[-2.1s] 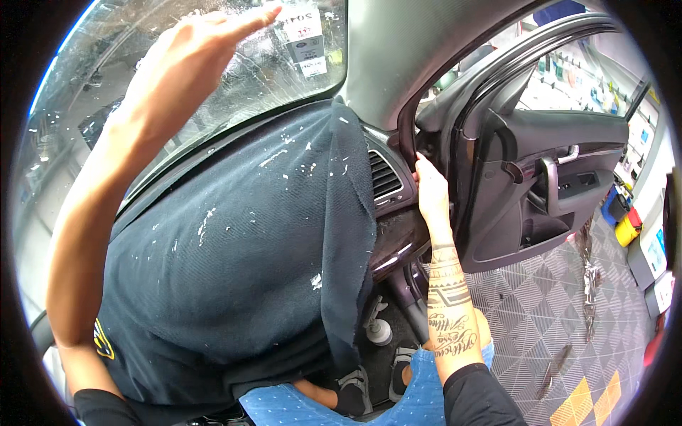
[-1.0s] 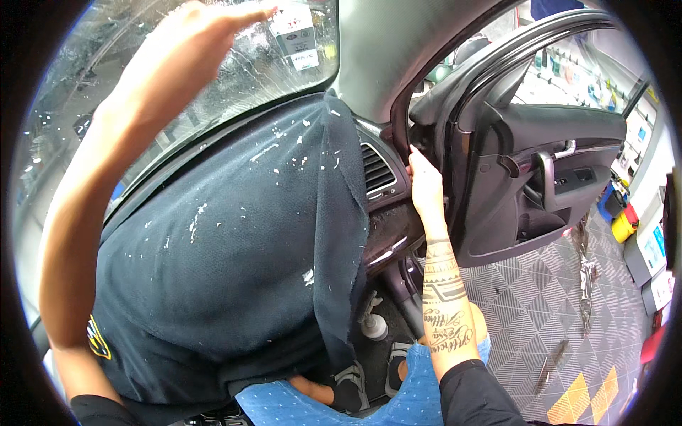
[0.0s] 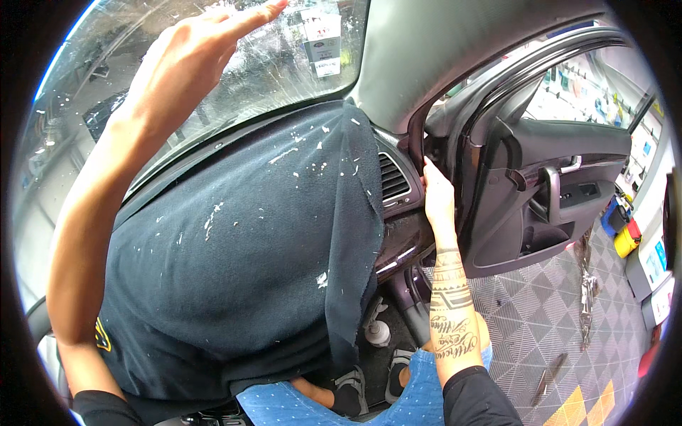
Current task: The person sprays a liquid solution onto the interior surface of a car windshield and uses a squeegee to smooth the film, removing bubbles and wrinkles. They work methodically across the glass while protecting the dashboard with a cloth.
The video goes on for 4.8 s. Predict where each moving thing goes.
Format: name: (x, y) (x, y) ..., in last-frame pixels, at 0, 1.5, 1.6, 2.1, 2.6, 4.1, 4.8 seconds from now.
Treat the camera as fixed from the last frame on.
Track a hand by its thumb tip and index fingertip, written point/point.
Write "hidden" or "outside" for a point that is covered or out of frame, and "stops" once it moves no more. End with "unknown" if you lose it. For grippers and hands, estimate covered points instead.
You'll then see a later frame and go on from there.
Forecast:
white spray bottle with grey trigger: (377, 330) (377, 330) (377, 330) (377, 330) (377, 330) (419, 354) (342, 358)
long-bladed utility knife: hidden hidden (306, 8) (305, 12) (304, 16) (356, 348) (286, 337)
left hand: (208, 50)/(260, 4) (222, 47)/(269, 12) (233, 31)/outside (245, 41)/(291, 6) (246, 40)/(291, 7) (361, 368)/(367, 367) (345, 384)/(313, 351)
right hand: (426, 169)/(424, 159) (427, 170)/(426, 159) (427, 170)/(425, 158) (427, 171)/(426, 160) (428, 168)/(426, 158) (443, 328)/(443, 314) (299, 397)/(317, 203)

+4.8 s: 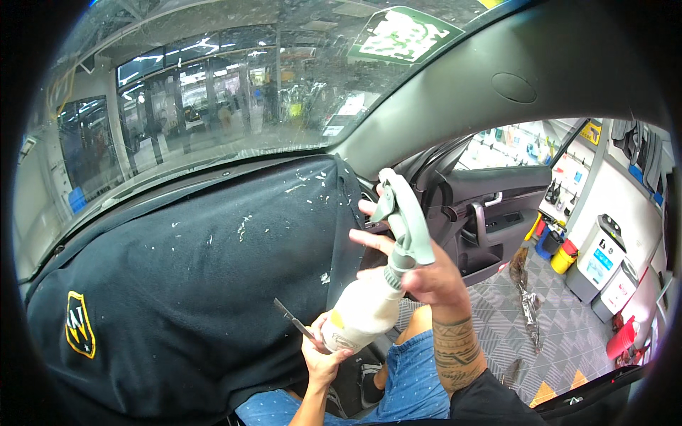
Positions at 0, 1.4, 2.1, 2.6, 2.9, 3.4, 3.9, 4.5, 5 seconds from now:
white spray bottle with grey trigger: (373, 296) (402, 321) (364, 339) (348, 346) stops
long-bladed utility knife: (299, 325) hidden (283, 367) (229, 268) (210, 288) (176, 285) (330, 95) (331, 98) (334, 93)
left hand: (355, 352)/(321, 336) (388, 379)/(364, 344) (305, 389)/(297, 394) (220, 298)/(220, 279) (204, 315)/(201, 296) (167, 308)/(173, 311) (300, 108)/(333, 94) (294, 113)/(332, 101) (291, 110)/(334, 96)
right hand: (389, 272)/(381, 195) (401, 322)/(406, 305) (339, 353)/(346, 340) (366, 367)/(371, 357) (367, 368)/(371, 359) (313, 382)/(318, 371) (303, 374)/(302, 371) (306, 362)/(301, 361) (308, 364)/(302, 364)

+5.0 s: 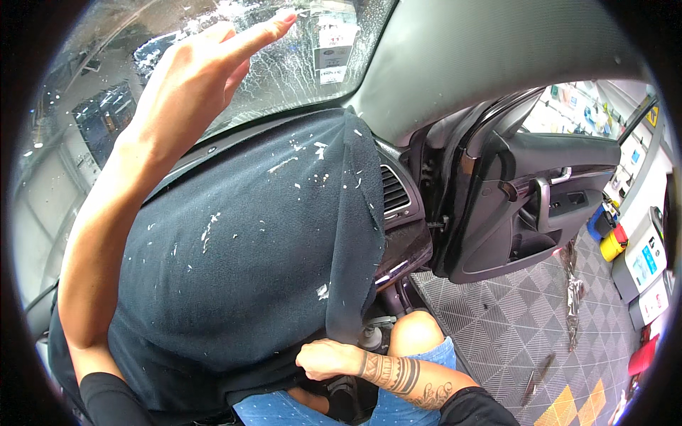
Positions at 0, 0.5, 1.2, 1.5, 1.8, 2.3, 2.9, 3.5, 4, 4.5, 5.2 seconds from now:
long-bladed utility knife: (295, 15) (301, 9) (290, 13) (286, 14) (307, 14) (299, 20) (289, 29) (293, 28) hidden hidden hidden
left hand: (232, 61)/(291, 19) (251, 54)/(309, 9) (233, 55)/(290, 7) (232, 65)/(276, 26) (231, 70)/(281, 30) (241, 37)/outside (238, 78)/(284, 35) (243, 71)/(289, 29) (233, 72)/(282, 28) (245, 72)/(294, 28) (270, 60)/(317, 22)

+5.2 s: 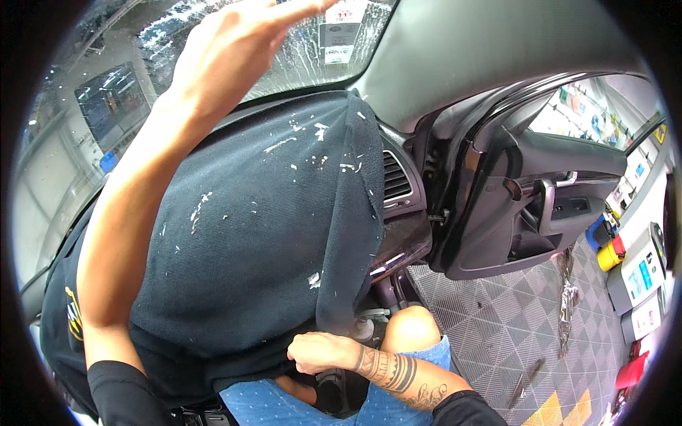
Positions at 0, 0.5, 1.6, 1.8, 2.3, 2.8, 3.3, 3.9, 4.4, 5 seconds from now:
long-bladed utility knife: hidden (237, 60) (347, 207) (354, 262) (289, 305) (256, 59) (279, 19) (302, 8) outside (296, 11)
left hand: (277, 32)/outside (230, 98)/(233, 32) (361, 391)/(378, 377) (363, 390)/(377, 380) (308, 353)/(309, 321) (221, 112)/(236, 72) (244, 61)/(273, 24) (260, 55)/(299, 15) (249, 42)/(291, 1) (257, 54)/(296, 11)
right hand: (304, 363)/(299, 361) (295, 368)/(286, 359) (374, 238)/(371, 228) (373, 291)/(371, 281) (317, 331)/(313, 322) (277, 284)/(283, 282) (281, 321)/(284, 309) (279, 317)/(281, 306) (281, 318)/(287, 310) unknown

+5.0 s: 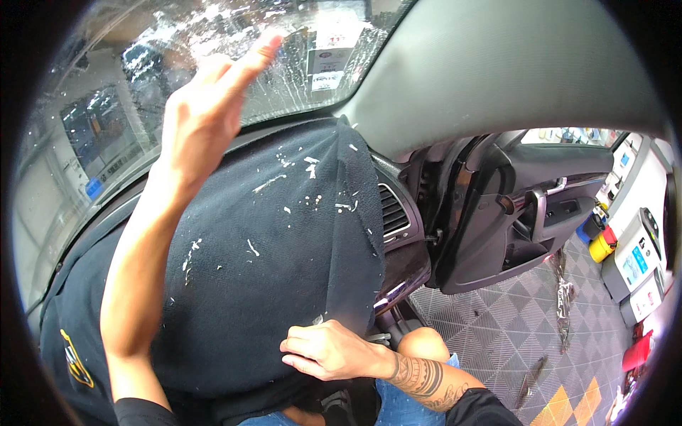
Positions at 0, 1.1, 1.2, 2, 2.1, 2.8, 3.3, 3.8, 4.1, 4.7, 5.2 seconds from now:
long-bladed utility knife: (281, 34) (306, 26) (307, 25) (283, 39) (263, 27) (307, 36) (222, 74) (235, 73) (243, 72) (275, 58) (262, 45)
left hand: (239, 85)/(282, 35) (239, 60)/(295, 21) (235, 75)/(280, 42) (232, 82)/(283, 35) (229, 83)/(279, 37) (242, 66)/(297, 23) (195, 113)/(228, 73) (214, 88)/(253, 45) (216, 109)/(245, 71) (228, 94)/(264, 63) (227, 89)/(267, 53)

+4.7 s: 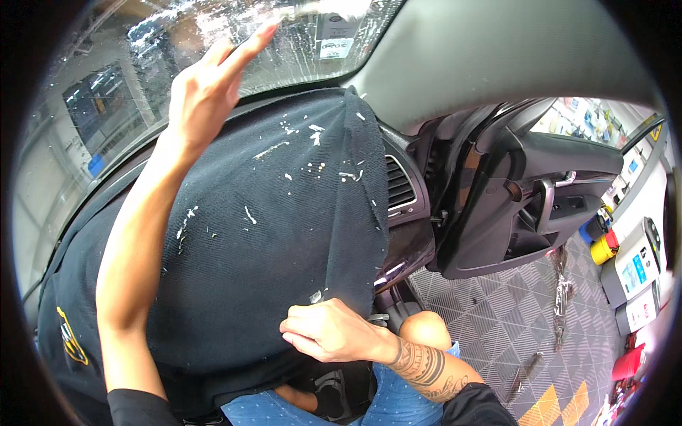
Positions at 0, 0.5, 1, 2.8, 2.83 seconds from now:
long-bladed utility knife: (279, 22) (266, 8) (295, 11) (216, 222) (211, 228)
left hand: (229, 59)/(268, 26) (228, 53)/(271, 15) (241, 51)/(291, 16) (186, 246)/(203, 222) (181, 251)/(198, 227)
right hand: (287, 340)/(293, 335) (287, 340)/(294, 336) (284, 341)/(289, 335) (299, 344)/(297, 337) (300, 346)/(300, 340)

